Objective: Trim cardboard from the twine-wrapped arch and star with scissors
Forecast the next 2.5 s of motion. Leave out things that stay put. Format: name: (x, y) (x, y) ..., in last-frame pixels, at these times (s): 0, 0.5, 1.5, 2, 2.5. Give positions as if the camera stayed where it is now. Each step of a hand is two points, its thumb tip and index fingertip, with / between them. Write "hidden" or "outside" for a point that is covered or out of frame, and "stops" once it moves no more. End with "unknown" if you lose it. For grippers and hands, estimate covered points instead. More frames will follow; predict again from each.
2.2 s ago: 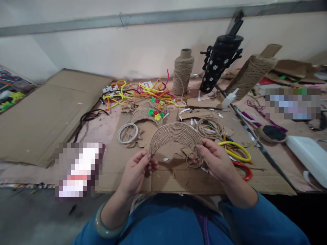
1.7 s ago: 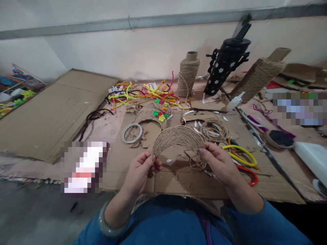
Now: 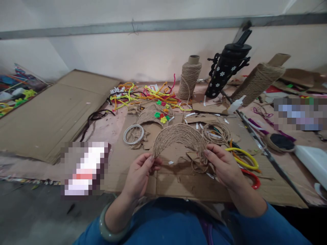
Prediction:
twine-wrapped cardboard arch: (180, 133) (179, 132) (169, 160) (193, 177) (206, 196)
scissors with red and yellow handles: (231, 161) (231, 161) (226, 158) (231, 159) (220, 175)
left hand: (155, 155)/(156, 159) (151, 154)/(155, 156) (152, 151)/(153, 149) (168, 156)/(167, 157) (163, 164)/(164, 165)
right hand: (203, 151)/(201, 152) (204, 150)/(202, 152) (232, 164)/(227, 159) (241, 166)/(236, 156) (211, 180)/(202, 165)

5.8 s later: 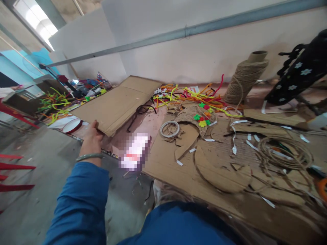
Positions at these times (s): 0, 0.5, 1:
large cardboard sheet: (120, 103) (113, 98) (110, 97)
left hand: (98, 116)/(101, 115) (92, 117)/(93, 114) (76, 141)/(75, 134)

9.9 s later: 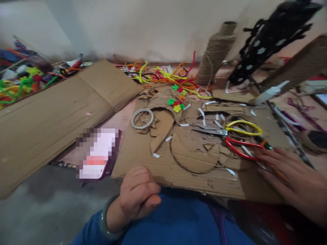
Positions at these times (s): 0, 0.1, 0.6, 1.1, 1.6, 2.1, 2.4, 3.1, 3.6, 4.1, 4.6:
twine-wrapped cardboard arch: (190, 162) (190, 162) (190, 162) (189, 158) (202, 157) (199, 145) (199, 147) (197, 151) (197, 158) (196, 154) (201, 139)
left hand: (159, 198)/(161, 194) (166, 191)/(166, 191) (170, 175)/(170, 181) (168, 170)/(169, 176) (180, 156)/(181, 158) (170, 141)/(174, 142) (176, 143)/(181, 150) (178, 147)/(181, 154) (182, 149)/(182, 148) (179, 146)/(179, 144) (181, 148)/(177, 155)
right hand: (262, 170)/(255, 158) (264, 171)/(255, 157) (224, 173)/(214, 161) (210, 174)/(203, 158) (232, 154)/(202, 158) (222, 158)/(218, 164) (221, 159)/(217, 168) (223, 163)/(210, 162) (214, 161)/(205, 146) (215, 162)/(201, 158) (225, 156)/(217, 161)

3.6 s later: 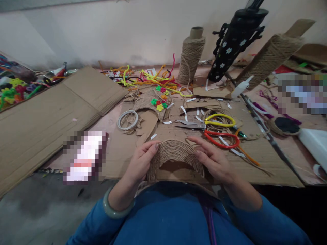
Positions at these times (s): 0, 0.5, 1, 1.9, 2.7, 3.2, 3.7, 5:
twine-wrapped cardboard arch: (176, 150) (175, 148) (178, 133) (180, 125) (171, 162) (175, 167) (182, 184) (187, 196)
scissors with red and yellow handles: (206, 128) (206, 128) (206, 128) (206, 128) (206, 128) (206, 128) (206, 128) (244, 135)
left hand: (160, 143)/(163, 143) (158, 141)/(161, 140) (160, 143)/(158, 150) (156, 140)/(157, 148) (175, 158)/(174, 157) (178, 156)/(178, 153) (183, 157)/(175, 157) (165, 148)/(162, 151)
right hand: (191, 152)/(184, 140) (191, 153)/(182, 151) (198, 146)/(194, 152) (200, 144)/(198, 150) (188, 160)/(182, 151) (180, 154)/(183, 157) (192, 149)/(187, 149) (232, 140)/(232, 126)

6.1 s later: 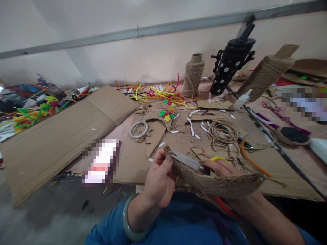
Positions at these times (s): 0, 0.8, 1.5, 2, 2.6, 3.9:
twine-wrapped cardboard arch: (212, 184) (215, 182) (215, 176) (219, 188) (228, 187) (241, 188)
scissors with red and yellow handles: (204, 169) (205, 166) (204, 163) (209, 170) (218, 170) (220, 166)
left hand: (173, 154)/(170, 152) (177, 153)/(172, 151) (175, 151)/(170, 149) (178, 158)/(173, 156) (180, 160)/(174, 158) (182, 159)/(177, 155)
right hand: (211, 175)/(202, 166) (210, 172)/(202, 163) (207, 164)/(194, 158) (208, 177)/(207, 167) (220, 174)/(212, 165) (228, 166)/(211, 156)

